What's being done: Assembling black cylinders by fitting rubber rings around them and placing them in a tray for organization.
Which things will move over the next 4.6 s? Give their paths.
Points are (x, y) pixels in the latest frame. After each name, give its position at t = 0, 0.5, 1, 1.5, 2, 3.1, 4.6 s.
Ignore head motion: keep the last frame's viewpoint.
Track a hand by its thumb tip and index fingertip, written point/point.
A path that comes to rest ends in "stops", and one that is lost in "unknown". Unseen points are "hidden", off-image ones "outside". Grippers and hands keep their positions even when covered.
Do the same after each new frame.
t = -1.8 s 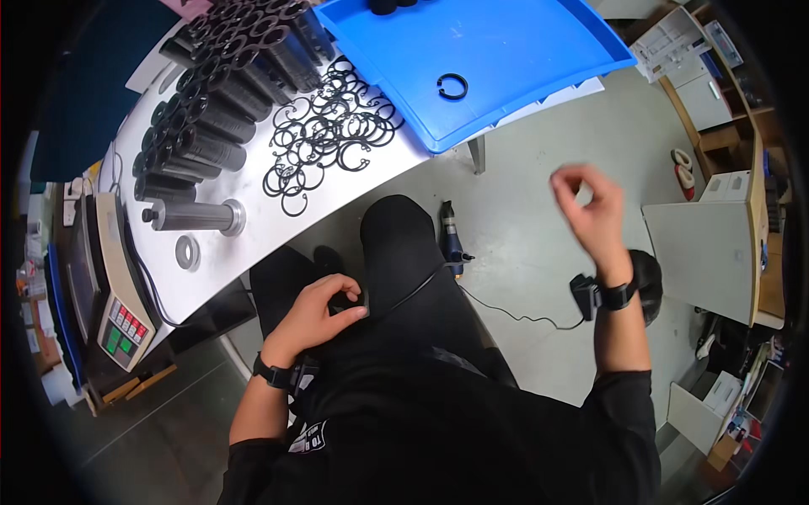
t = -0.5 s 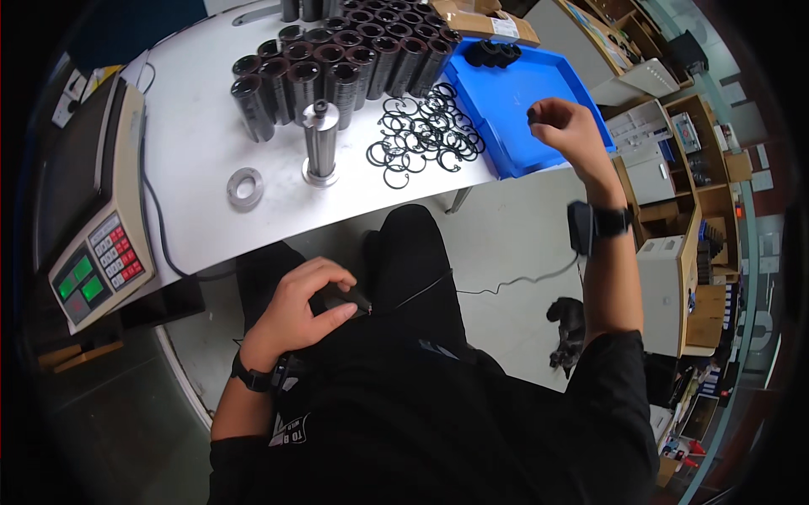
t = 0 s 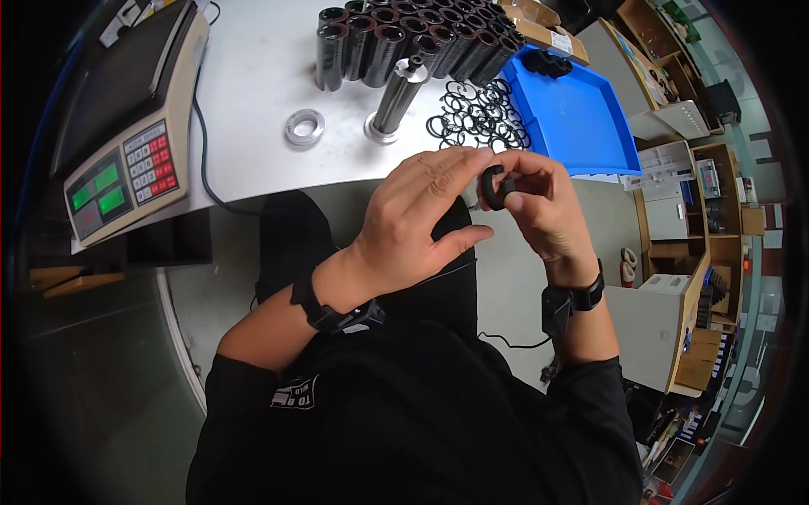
thin stack of black retaining rings: (493, 188) (446, 195) (442, 57) (427, 69) (427, 69) (383, 128) (383, 128)
left hand: (481, 226)/(490, 154) (447, 210)/(455, 162) (417, 116)/(397, 76) (417, 118)/(400, 83) (412, 120)/(396, 80) (338, 122)/(347, 70) (332, 123)/(315, 71)
right hand: (505, 200)/(485, 174) (449, 200)/(436, 171) (449, 78)/(444, 38) (432, 89)/(423, 53) (428, 94)/(416, 55) (567, 101)/(560, 96) (414, 139)/(421, 120)

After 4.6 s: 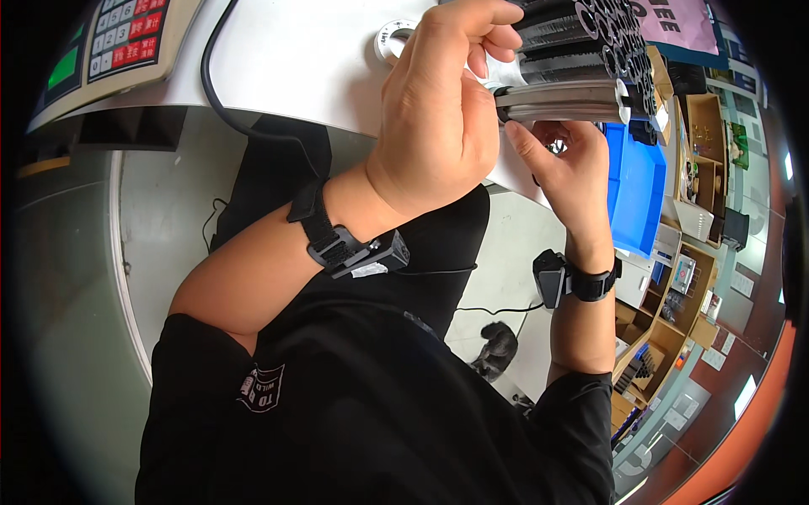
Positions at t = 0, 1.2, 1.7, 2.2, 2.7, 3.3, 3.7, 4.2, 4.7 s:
left hand: (471, 71)/outside (437, 73)/(478, 23) (423, 68)/(462, 22) (425, 69)/(463, 22) (427, 73)/(464, 29) (429, 75)/(461, 35) (429, 75)/(460, 38) (432, 81)/(462, 41) (432, 82)/(463, 42)
right hand: (508, 132)/(522, 114) (659, 174)/(655, 174) (627, 140)/(623, 135) (630, 136)/(626, 130) (631, 136)/(627, 131) (647, 147)/(647, 141) (633, 137)/(635, 127) (626, 135)/(624, 131) (622, 134)/(622, 131)

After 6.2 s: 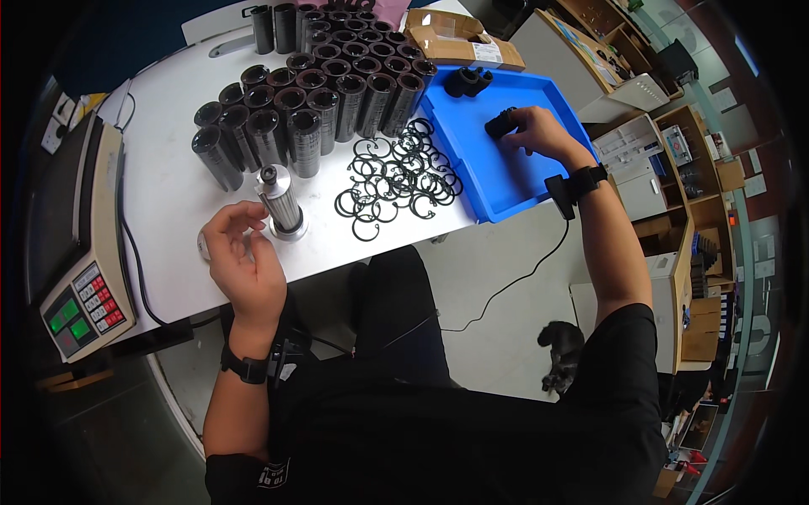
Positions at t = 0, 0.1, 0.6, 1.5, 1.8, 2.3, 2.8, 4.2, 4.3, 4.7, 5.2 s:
thick stack of black retaining rings: (501, 124) (501, 124) (502, 125) (503, 121) (500, 120) (502, 119) (513, 118) (378, 341) (377, 342) (379, 357) (388, 374)
left hand: (257, 236)/(244, 204) (257, 235)/(247, 204) (259, 237)/(256, 208) (262, 240)/(256, 207) (262, 239)/(257, 207) (263, 235)/(260, 206) (257, 243)/(250, 225) (388, 346)/(380, 305) (386, 346)/(379, 306) (389, 357)/(384, 322) (389, 369)/(401, 347)

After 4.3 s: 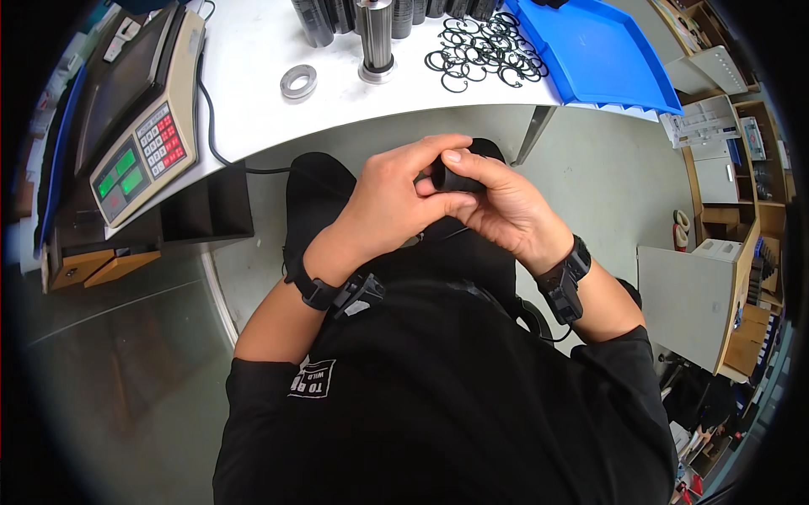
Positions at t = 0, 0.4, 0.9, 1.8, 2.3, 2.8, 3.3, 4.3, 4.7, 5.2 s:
thick stack of black retaining rings: (458, 173) (458, 188) (463, 208) (458, 217) (462, 226) (457, 228) (464, 225) (471, 224) (468, 220) (462, 222)
left hand: (464, 197)/(461, 151) (465, 210)/(466, 162) (463, 223)/(482, 185) (460, 224)/(471, 195) (463, 226)/(476, 201) (462, 227)/(471, 184) (446, 241)/(457, 191) (442, 231)/(460, 183) (440, 232)/(455, 188) (442, 237)/(449, 190)
right hand: (451, 151)/(429, 162) (444, 174)/(425, 178) (424, 217)/(413, 188) (422, 235)/(408, 199) (427, 257)/(417, 221) (429, 260)/(420, 217) (435, 259)/(419, 215) (441, 251)/(436, 204) (439, 252)/(426, 213) (438, 254)/(418, 214)

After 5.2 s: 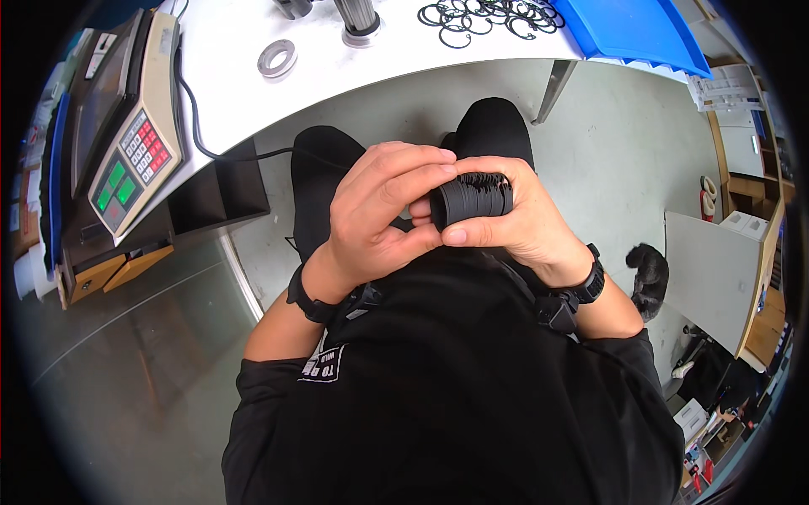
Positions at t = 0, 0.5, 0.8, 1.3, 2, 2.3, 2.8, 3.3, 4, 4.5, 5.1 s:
thick stack of black retaining rings: (473, 201) (484, 193) (479, 192) (465, 189) (449, 180) (448, 179) (448, 181) (451, 174) (499, 82) outside outside
left hand: (451, 216)/(453, 165) (445, 209)/(436, 143) (441, 208)/(428, 144) (434, 208)/(414, 143) (410, 206)/(419, 164) (413, 202)/(419, 163) (419, 192)/(428, 156) (425, 189)/(430, 155) (376, 30)/outside outside outside
right hand: (444, 241)/(421, 192) (444, 232)/(435, 164) (439, 234)/(430, 163) (428, 244)/(415, 160) (418, 223)/(405, 165) (415, 218)/(404, 164) (413, 223)/(405, 167) (415, 216)/(410, 159) (453, 123)/(449, 56) outside outside

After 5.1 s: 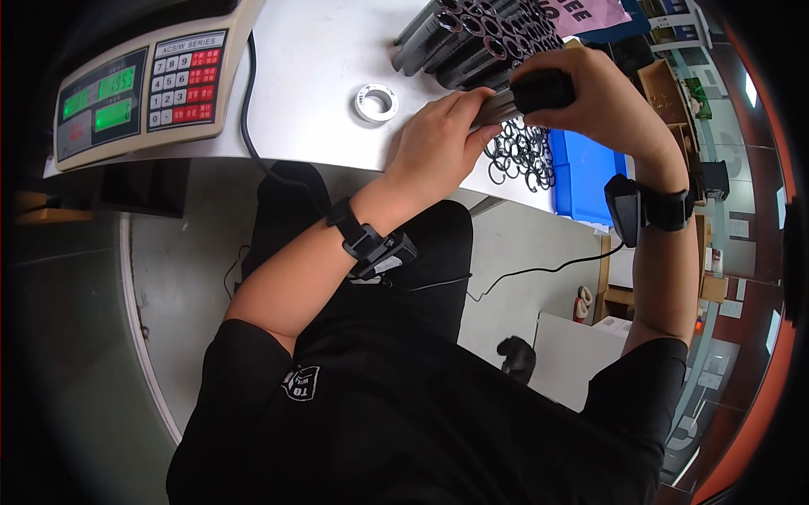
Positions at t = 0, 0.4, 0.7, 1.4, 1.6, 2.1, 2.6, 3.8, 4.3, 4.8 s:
right hand: (537, 122)/(518, 80) (538, 123)/(515, 83) (541, 121)/(518, 81) (536, 121)/(505, 81) (534, 118)/(501, 79) (533, 127)/(509, 86) (521, 123)/(523, 88) (529, 121)/(512, 76) (529, 122)/(512, 80) (540, 119)/(535, 93)

